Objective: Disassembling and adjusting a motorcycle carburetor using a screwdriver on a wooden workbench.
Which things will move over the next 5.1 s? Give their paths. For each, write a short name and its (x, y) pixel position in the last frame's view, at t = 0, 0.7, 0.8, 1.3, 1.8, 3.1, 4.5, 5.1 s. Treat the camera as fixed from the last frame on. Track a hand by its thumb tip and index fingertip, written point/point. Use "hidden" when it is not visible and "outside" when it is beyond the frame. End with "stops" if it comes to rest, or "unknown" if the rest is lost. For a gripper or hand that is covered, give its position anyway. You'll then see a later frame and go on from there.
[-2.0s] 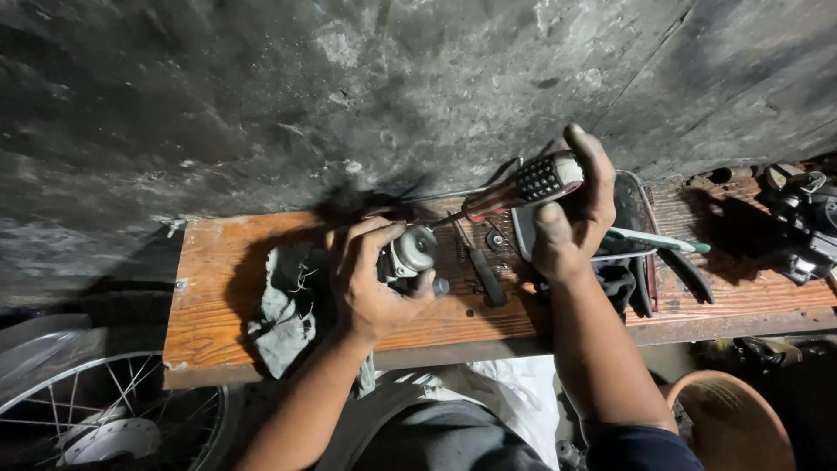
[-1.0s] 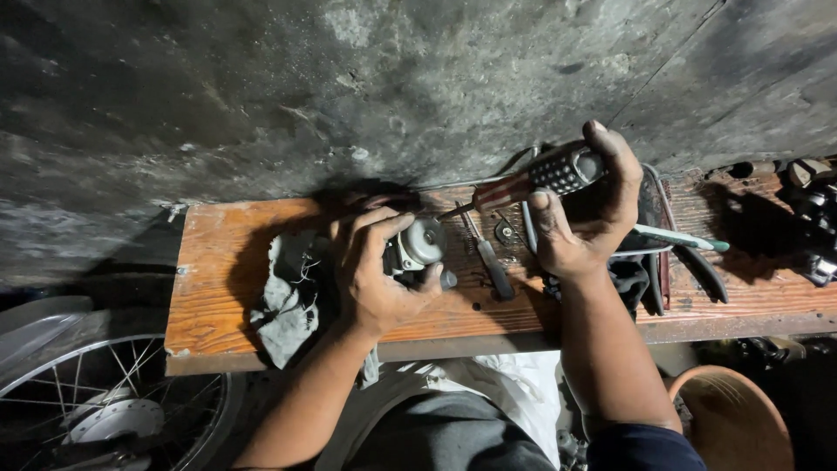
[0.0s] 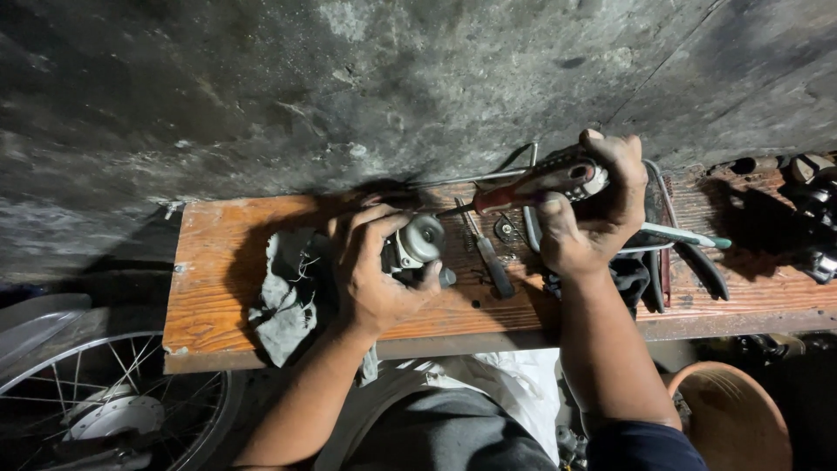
right hand: (543, 204)/(600, 136) (529, 197)/(593, 138) (528, 195)/(591, 138) (544, 196)/(615, 114) (525, 197)/(596, 137) (525, 198)/(594, 138) (543, 204)/(596, 147) (543, 209)/(602, 129)

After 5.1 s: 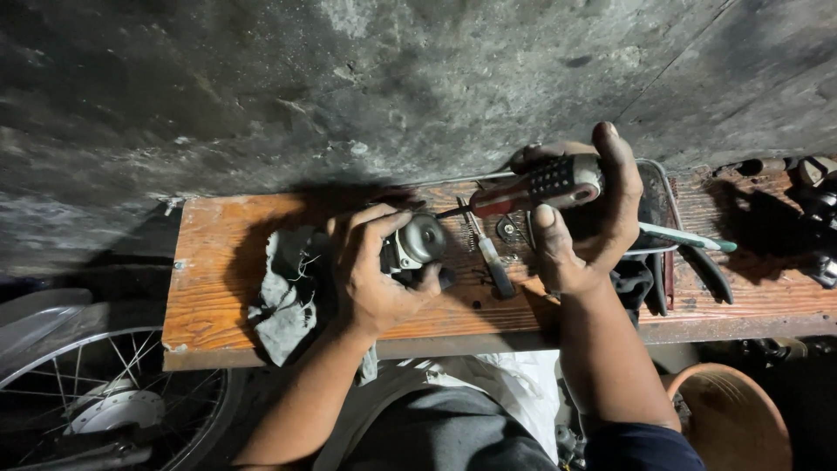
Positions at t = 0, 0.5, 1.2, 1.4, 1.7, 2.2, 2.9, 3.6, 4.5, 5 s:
right hand: (547, 211)/(609, 131) (531, 215)/(594, 162) (541, 211)/(596, 145) (538, 210)/(600, 155) (533, 210)/(595, 137) (525, 211)/(585, 141) (542, 223)/(601, 142) (532, 209)/(596, 144) (519, 219)/(608, 129) (536, 206)/(612, 118)

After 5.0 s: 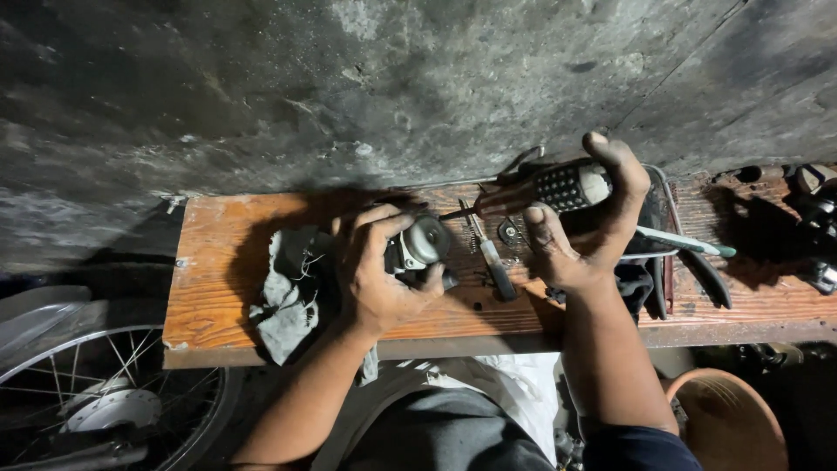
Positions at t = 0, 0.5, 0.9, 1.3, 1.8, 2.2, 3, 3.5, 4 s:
right hand: (539, 208)/(615, 122) (542, 211)/(616, 124) (532, 208)/(598, 142) (534, 205)/(606, 138) (543, 207)/(601, 143) (530, 199)/(606, 137) (532, 201)/(608, 146) (534, 205)/(602, 125) (532, 194)/(602, 140)

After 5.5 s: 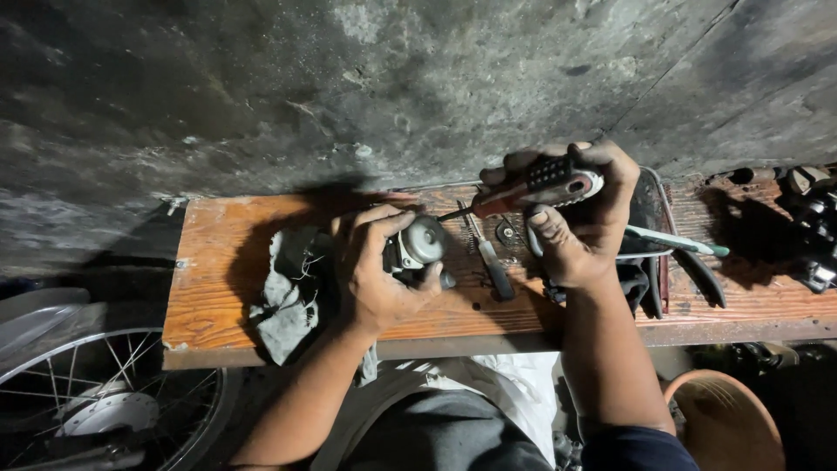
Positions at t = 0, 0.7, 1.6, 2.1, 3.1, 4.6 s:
silver motorcycle carburetor: (416, 247) (417, 248) (417, 247) (416, 248) (417, 248) (393, 255)
screwdriver with stars-and-stripes handle: (536, 191) (537, 190) (535, 190) (535, 191) (539, 187) (453, 204)
left hand: (440, 266)/(405, 220) (440, 264)/(408, 219) (436, 264)/(409, 217) (436, 263)/(409, 219) (437, 261)/(409, 219) (419, 279)/(350, 201)
right hand: (539, 217)/(579, 161) (540, 213)/(579, 161) (531, 216)/(580, 154) (508, 218)/(567, 153) (521, 206)/(575, 146) (440, 212)/(489, 175)

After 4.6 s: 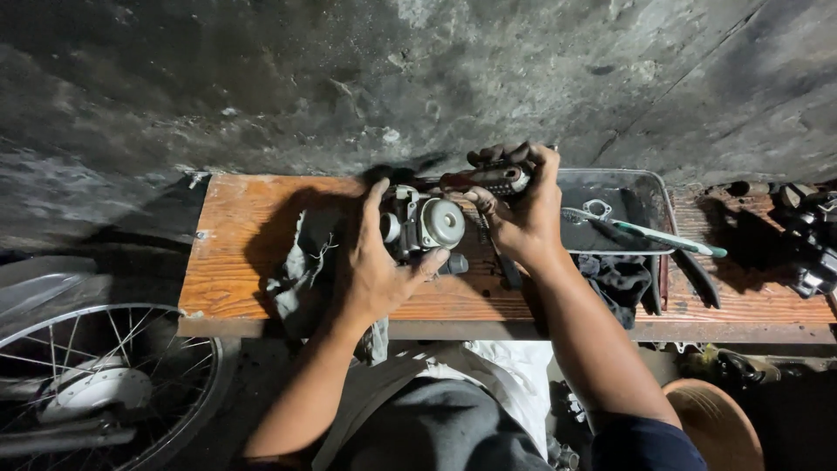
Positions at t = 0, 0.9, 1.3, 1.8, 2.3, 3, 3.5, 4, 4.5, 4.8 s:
silver motorcycle carburetor: (421, 226) (390, 219) (379, 232) (386, 227) (385, 227) (385, 221) (383, 215) (376, 220) (380, 222) (383, 224)
screwdriver with stars-and-stripes handle: (481, 181) (469, 191) (444, 205) stops
left hand: (446, 249)/(382, 174) (352, 221)/(352, 206) (321, 205)/(346, 204) (338, 197)/(351, 190) (337, 197)/(357, 190) (342, 187)/(358, 198) (339, 181)/(356, 186) (323, 182)/(350, 195) (329, 188)/(355, 204) (329, 197)/(356, 203)
right hand: (467, 189)/(517, 156) (459, 210)/(472, 172) (466, 227)/(475, 198) (466, 247)/(468, 214) (459, 243)/(464, 210) (459, 228)/(461, 204) (465, 223)/(454, 212) (458, 225)/(460, 223) (459, 224)/(457, 217) (462, 229)/(456, 206)

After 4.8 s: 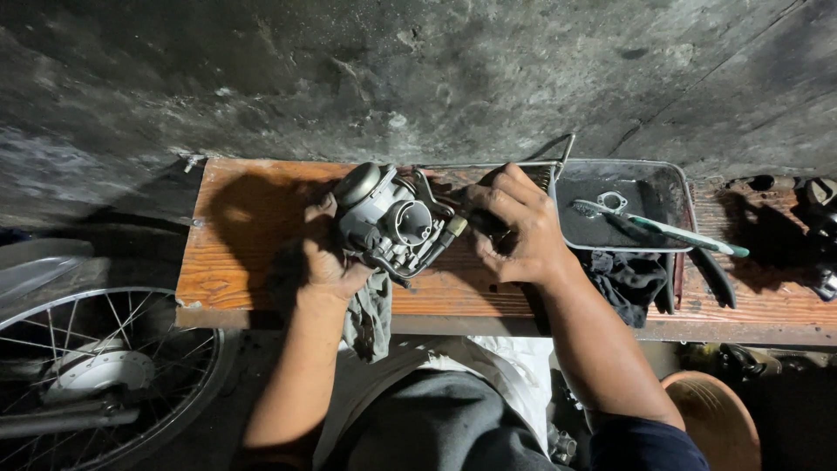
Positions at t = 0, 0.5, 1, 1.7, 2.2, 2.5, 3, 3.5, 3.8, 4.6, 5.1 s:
silver motorcycle carburetor: (388, 221) (401, 219) (399, 207) (425, 197) (437, 205) (446, 209) (438, 216) (366, 225) (331, 228) (425, 232) (439, 228)
left hand: (331, 191)/(360, 198) (342, 214)/(359, 195) (357, 204)/(367, 197) (411, 249)/(397, 208) (431, 256)/(413, 222) (427, 276)/(387, 213) (441, 283)/(391, 195) (388, 255)/(335, 166) (341, 276)/(291, 182) (439, 267)/(419, 199) (451, 260)/(423, 184)
right hand: (473, 227)/(467, 202) (467, 236)/(466, 178) (428, 266)/(438, 202) (474, 204)/(494, 144) (487, 221)/(491, 154) (493, 213)/(488, 148) (488, 218)/(473, 158) (471, 218)/(464, 187) (454, 236)/(445, 216) (465, 295)/(467, 257) (468, 266)/(476, 227)

